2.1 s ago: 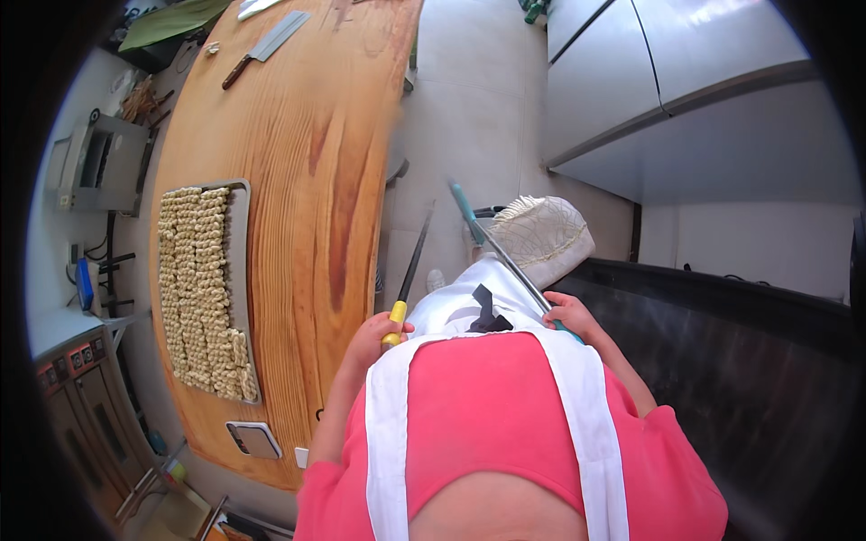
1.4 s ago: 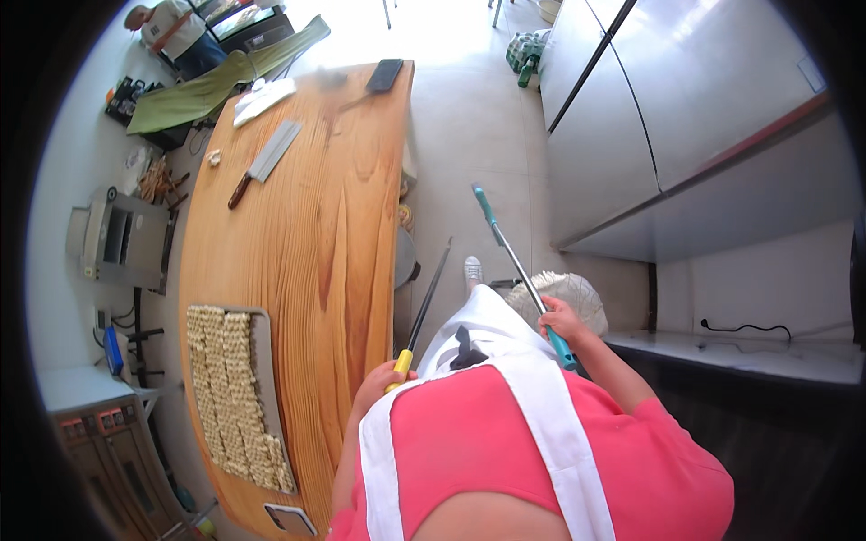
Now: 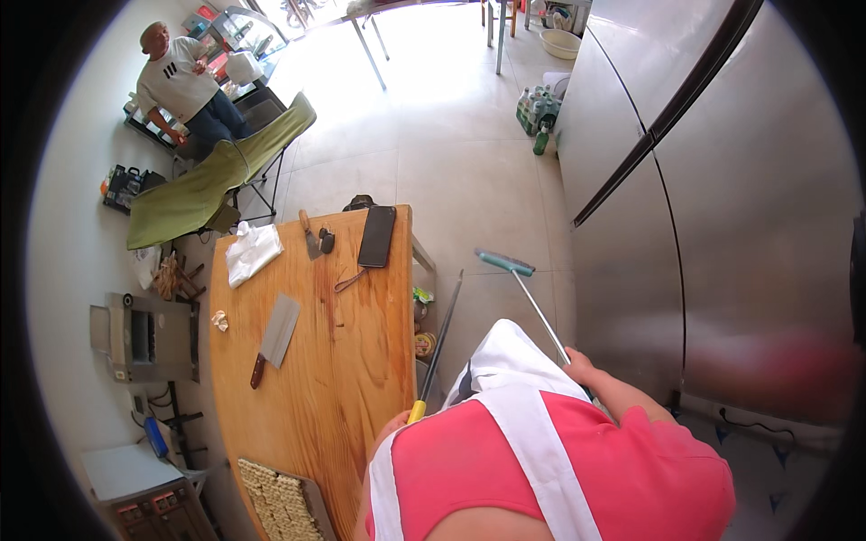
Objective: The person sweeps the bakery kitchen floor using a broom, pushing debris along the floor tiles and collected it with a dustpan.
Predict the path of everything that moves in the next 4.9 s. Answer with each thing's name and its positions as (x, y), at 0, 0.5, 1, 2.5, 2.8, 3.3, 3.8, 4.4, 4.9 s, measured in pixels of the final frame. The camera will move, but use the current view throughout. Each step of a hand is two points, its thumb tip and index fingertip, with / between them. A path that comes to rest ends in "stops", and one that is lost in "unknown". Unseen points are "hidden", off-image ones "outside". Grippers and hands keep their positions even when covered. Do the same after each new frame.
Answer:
teal broom with metal handle: (533, 303) (519, 170) (492, 239) (451, 369) (453, 372) (451, 371) (450, 366) (461, 375) (477, 428)
long black floor scraper with yellow grip: (438, 345) (450, 302) (477, 360) (543, 342) (541, 343) (533, 371) (529, 389) (533, 434) (547, 467)
left hand: (423, 418)/(427, 414) (438, 369)/(443, 371) (528, 389)/(531, 390) (580, 274)/(585, 287) (573, 279)/(577, 287) (566, 305)/(567, 323) (557, 327)/(559, 342) (566, 375)/(560, 381) (582, 405)/(576, 412)
right hand: (566, 366)/(566, 350) (542, 196)/(539, 193) (542, 217)/(528, 217) (447, 327)/(442, 336) (442, 328)/(437, 335) (448, 324)/(444, 331) (444, 320)/(439, 327) (448, 309)/(442, 322) (458, 368)/(453, 380)

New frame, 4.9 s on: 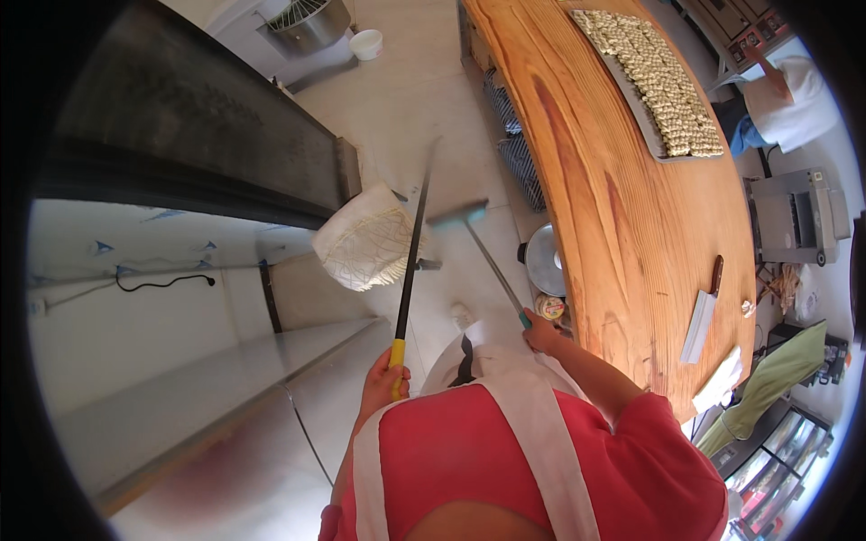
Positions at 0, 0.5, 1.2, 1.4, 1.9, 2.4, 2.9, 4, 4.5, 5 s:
teal broom with metal handle: (490, 260) (489, 203) (504, 213) (501, 214) (493, 208) (500, 206) (503, 209) (496, 217) (449, 152) (472, 188)
long black floor scraper with yellow grip: (410, 268) (402, 219) (401, 240) (409, 266) (414, 263) (403, 231) (406, 247) (402, 191) (380, 187) (400, 220)
left hand: (400, 368)/(399, 347) (393, 313)/(393, 297) (375, 328)/(374, 318) (398, 329)/(393, 320) (412, 336)/(404, 323) (401, 312)/(394, 294) (394, 315)/(386, 299) (383, 252)/(381, 242) (377, 279)/(376, 266) (392, 305)/(387, 287)
right hand: (526, 333)/(526, 312) (518, 279)/(520, 257) (526, 264)/(522, 256) (527, 264)/(525, 252) (521, 251)/(522, 241) (528, 249)/(526, 240) (530, 253)/(527, 244) (534, 280)/(529, 262) (465, 192)/(461, 185) (483, 221)/(482, 220)

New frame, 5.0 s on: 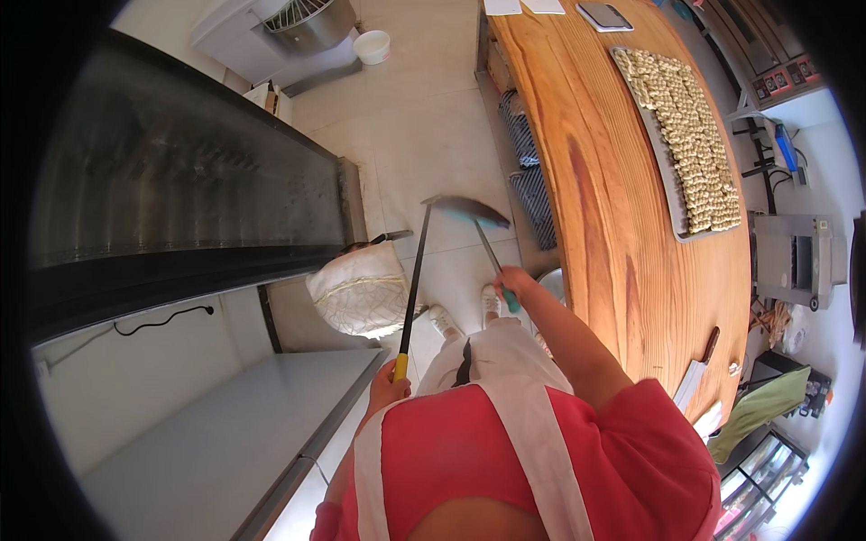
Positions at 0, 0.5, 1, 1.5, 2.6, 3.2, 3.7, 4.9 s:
teal broom with metal handle: (486, 246) (520, 278) (537, 298) (537, 270) (512, 240) (485, 236) (448, 133) (513, 220)
long black floor scraper with yellow grip: (413, 291) (432, 278) (440, 220) (438, 180) (399, 200) (390, 162) (369, 172) (422, 177)
left hand: (408, 382)/(401, 359) (420, 360)/(415, 337) (423, 295)/(420, 273) (417, 245)/(415, 221) (376, 278)/(374, 255) (367, 242)/(367, 234) (361, 265)/(363, 258) (390, 250)/(389, 234)
right hand: (495, 283)/(494, 281) (548, 344)/(545, 331) (550, 346)/(547, 338) (550, 322)/(548, 313) (534, 298)/(531, 285) (518, 307)/(518, 286) (470, 189)/(472, 170) (549, 278)/(547, 266)

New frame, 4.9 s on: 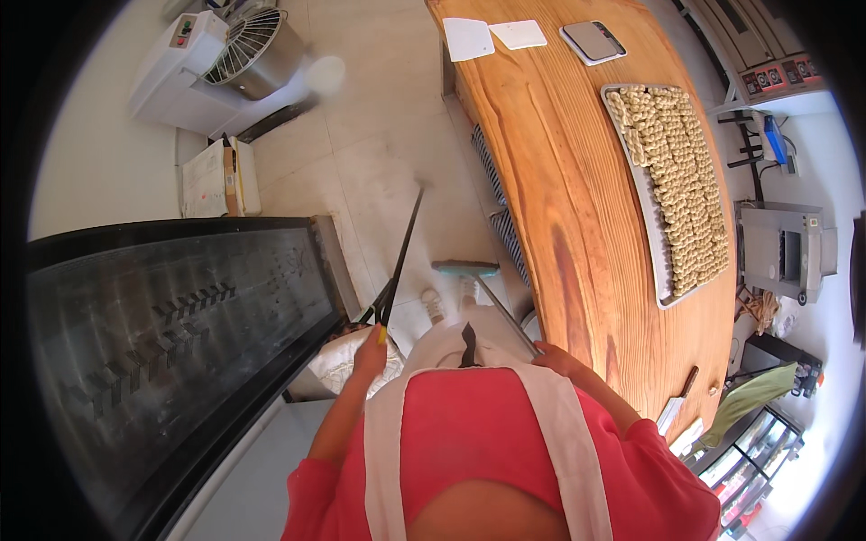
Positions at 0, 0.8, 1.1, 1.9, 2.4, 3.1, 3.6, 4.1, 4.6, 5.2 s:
teal broom with metal handle: (497, 303) (486, 282) (455, 207) (401, 176) (452, 225) (453, 203) (454, 202) (418, 180) (357, 188) (342, 125)
long black floor scraper with yellow grip: (401, 264) (397, 276) (366, 260) (358, 277) (347, 207) (348, 204) (358, 211) (343, 164) (289, 188) (263, 168)
left hand: (383, 348)/(379, 329) (384, 372)/(376, 358) (379, 375)/(371, 361) (372, 379)/(365, 369) (342, 286)/(340, 272) (324, 289)/(322, 270) (337, 295)/(334, 278) (330, 271)/(331, 263) (310, 297)/(305, 289) (283, 255)/(279, 249)
right hand: (534, 363)/(532, 345) (518, 343)/(518, 323) (471, 250)/(472, 230) (416, 207)/(414, 203) (487, 279)/(489, 260) (488, 270)/(492, 248) (488, 261)/(491, 242) (448, 220)/(446, 207) (405, 202)/(406, 200) (373, 133)/(372, 135)

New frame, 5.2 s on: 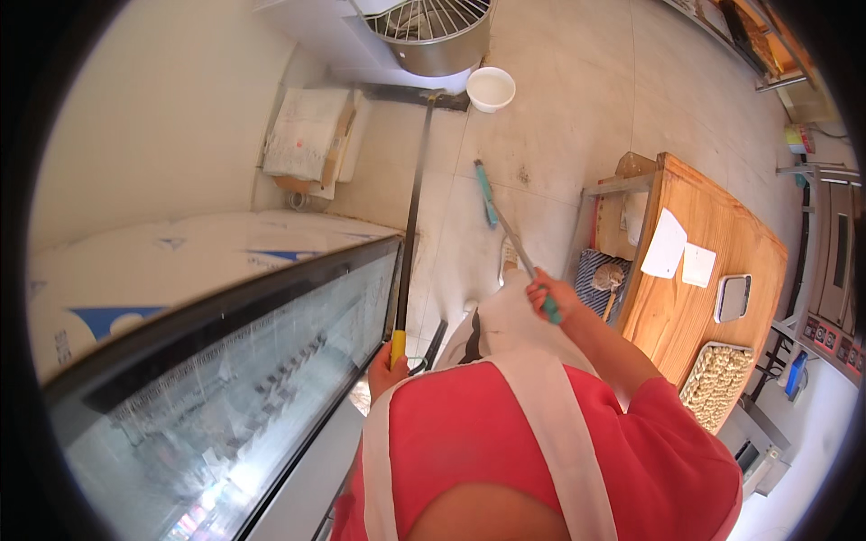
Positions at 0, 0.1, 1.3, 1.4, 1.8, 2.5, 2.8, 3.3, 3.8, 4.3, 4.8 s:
teal broom with metal handle: (511, 235) (506, 230) (497, 257) (509, 261) (574, 210) (559, 299) (563, 305) (557, 296) (576, 176) (567, 220) (577, 261)
long black floor scraper with yellow grip: (410, 233) (408, 227) (414, 220) (417, 222) (430, 247) (470, 235) (485, 215) (514, 202) (479, 209) (471, 218) (490, 209)
left hand: (405, 359)/(398, 341) (406, 355)/(398, 339) (382, 326)/(378, 312) (380, 325)/(377, 310) (378, 331)/(375, 316) (408, 301)/(413, 285) (422, 271)/(426, 257) (444, 263)/(444, 248) (411, 313)/(410, 298) (406, 308)/(401, 290) (426, 274)/(427, 259)
right hand: (537, 277)/(531, 268) (520, 281)/(522, 266) (526, 293)/(523, 290) (543, 282)/(546, 287) (577, 261)/(578, 248) (548, 381)/(557, 359) (550, 378)/(560, 356) (547, 372)/(555, 347) (557, 217)/(565, 205) (553, 268)/(561, 254) (570, 335)/(574, 320)

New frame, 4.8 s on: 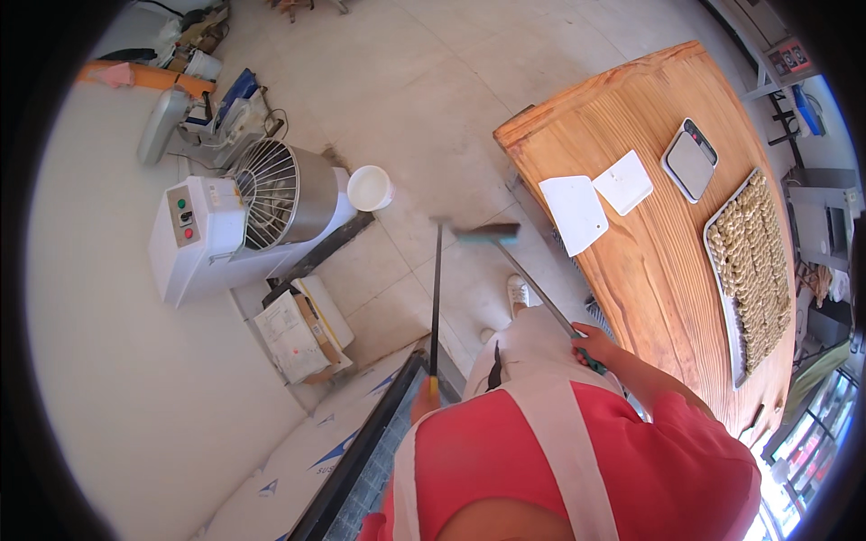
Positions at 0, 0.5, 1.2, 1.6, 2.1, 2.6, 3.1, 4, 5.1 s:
teal broom with metal handle: (529, 280) (525, 296) (462, 305) (441, 241) (433, 175) (455, 180) (449, 177) (441, 226) (457, 96)
long black floor scraper with yellow grip: (436, 303) (418, 278) (354, 262) (350, 268) (346, 213) (360, 194) (344, 191) (350, 182) (348, 97)
left hand: (432, 390)/(426, 378) (406, 358)/(402, 344) (352, 360)/(351, 342) (352, 354)/(352, 337) (331, 300)/(335, 289) (323, 278)/(323, 268) (301, 260)/(302, 245) (289, 242)/(295, 229) (293, 179)/(302, 172)
right hand: (571, 345)/(569, 324) (563, 361)/(562, 339) (493, 363)/(495, 336) (457, 301)/(465, 279) (438, 221)/(444, 208) (466, 215)/(467, 210) (454, 247)/(466, 234) (444, 305)/(457, 296) (446, 150)/(459, 141)

